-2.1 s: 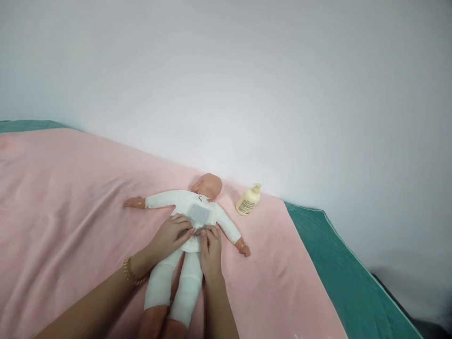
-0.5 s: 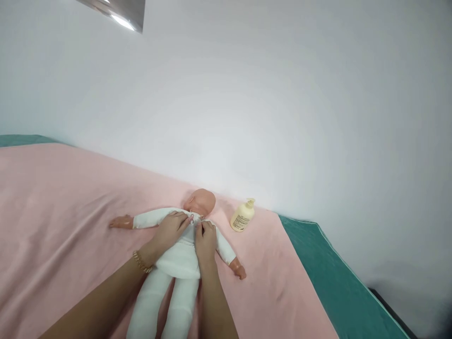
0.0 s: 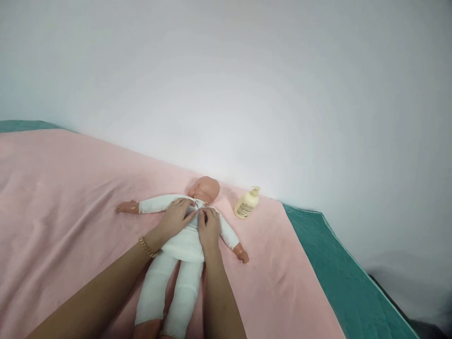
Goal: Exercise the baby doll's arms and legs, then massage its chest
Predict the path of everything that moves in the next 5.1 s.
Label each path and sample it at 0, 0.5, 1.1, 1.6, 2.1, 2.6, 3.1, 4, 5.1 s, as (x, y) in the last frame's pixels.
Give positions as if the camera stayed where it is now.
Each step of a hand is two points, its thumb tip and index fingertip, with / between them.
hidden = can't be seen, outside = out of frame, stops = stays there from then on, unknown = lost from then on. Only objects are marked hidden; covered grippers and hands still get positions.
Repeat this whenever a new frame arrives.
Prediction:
left hand: (196, 209)/(195, 207) (195, 210)/(195, 208) (186, 210)/(188, 215) (187, 230)/(181, 243) (187, 229)/(183, 241) (187, 228)/(185, 239) (188, 228)/(188, 235) (193, 199)/(195, 207) (193, 206)/(195, 207)
right hand: (202, 211)/(198, 211) (200, 212)/(199, 206) (212, 220)/(203, 220) (194, 241)/(186, 257) (201, 236)/(189, 243) (201, 234)/(190, 241) (203, 232)/(192, 235) (209, 209)/(202, 209) (202, 211)/(199, 206)

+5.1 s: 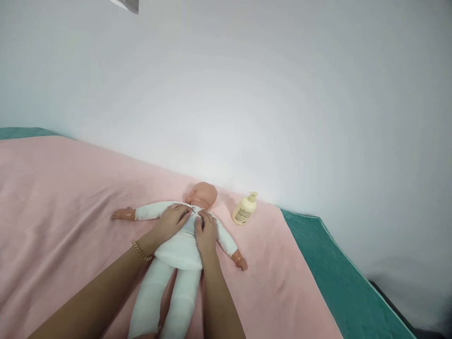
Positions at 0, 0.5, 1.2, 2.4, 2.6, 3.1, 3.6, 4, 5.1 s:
left hand: (190, 212)/(193, 213) (183, 215)/(188, 213) (182, 246)/(173, 262) (181, 243)/(183, 245) (178, 244)/(183, 243) (181, 241)/(185, 240) (192, 212)/(192, 216) (190, 213)/(193, 214) (187, 215)/(189, 216)
right hand: (199, 217)/(196, 212) (212, 223)/(206, 217) (193, 249)/(182, 264) (196, 245)/(187, 244) (198, 247)/(190, 243) (198, 245)/(189, 241) (204, 213)/(196, 217) (202, 216)/(196, 215) (206, 220)/(202, 214)

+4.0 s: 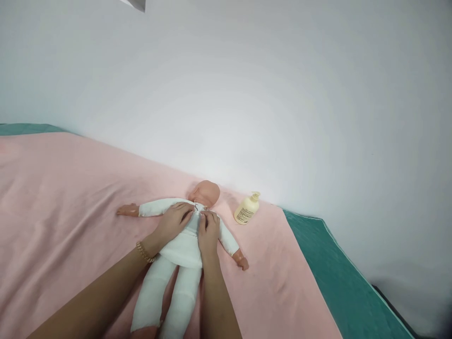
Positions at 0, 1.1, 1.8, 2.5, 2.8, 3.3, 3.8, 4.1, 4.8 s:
left hand: (192, 212)/(195, 213) (189, 213)/(192, 214) (183, 243)/(174, 258) (184, 238)/(181, 249) (179, 237)/(184, 240) (181, 237)/(186, 237) (185, 225)/(187, 229) (193, 205)/(193, 211) (192, 212)/(194, 213)
right hand: (205, 215)/(199, 214) (208, 218)/(204, 213) (195, 248)/(183, 260) (198, 243)/(188, 249) (201, 244)/(192, 242) (201, 243)/(194, 239) (205, 235)/(197, 234) (214, 210)/(204, 215) (203, 216)/(197, 215)

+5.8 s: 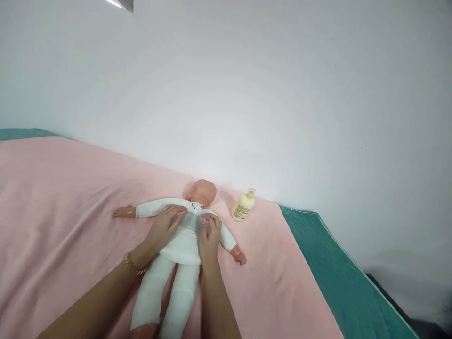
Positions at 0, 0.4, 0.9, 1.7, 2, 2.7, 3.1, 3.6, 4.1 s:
left hand: (184, 213)/(188, 213) (172, 238)/(177, 247) (173, 236)/(178, 245) (178, 239)/(184, 239) (178, 240)/(183, 238) (187, 210)/(190, 211) (192, 207)/(191, 214) (192, 210)/(192, 212) (191, 211)/(191, 211)
right hand: (205, 219)/(199, 215) (196, 243)/(183, 251) (197, 242)/(184, 248) (199, 239)/(189, 238) (199, 240)/(190, 237) (206, 217)/(199, 216) (202, 212)/(195, 215) (200, 213)/(195, 211) (199, 214)/(197, 209)

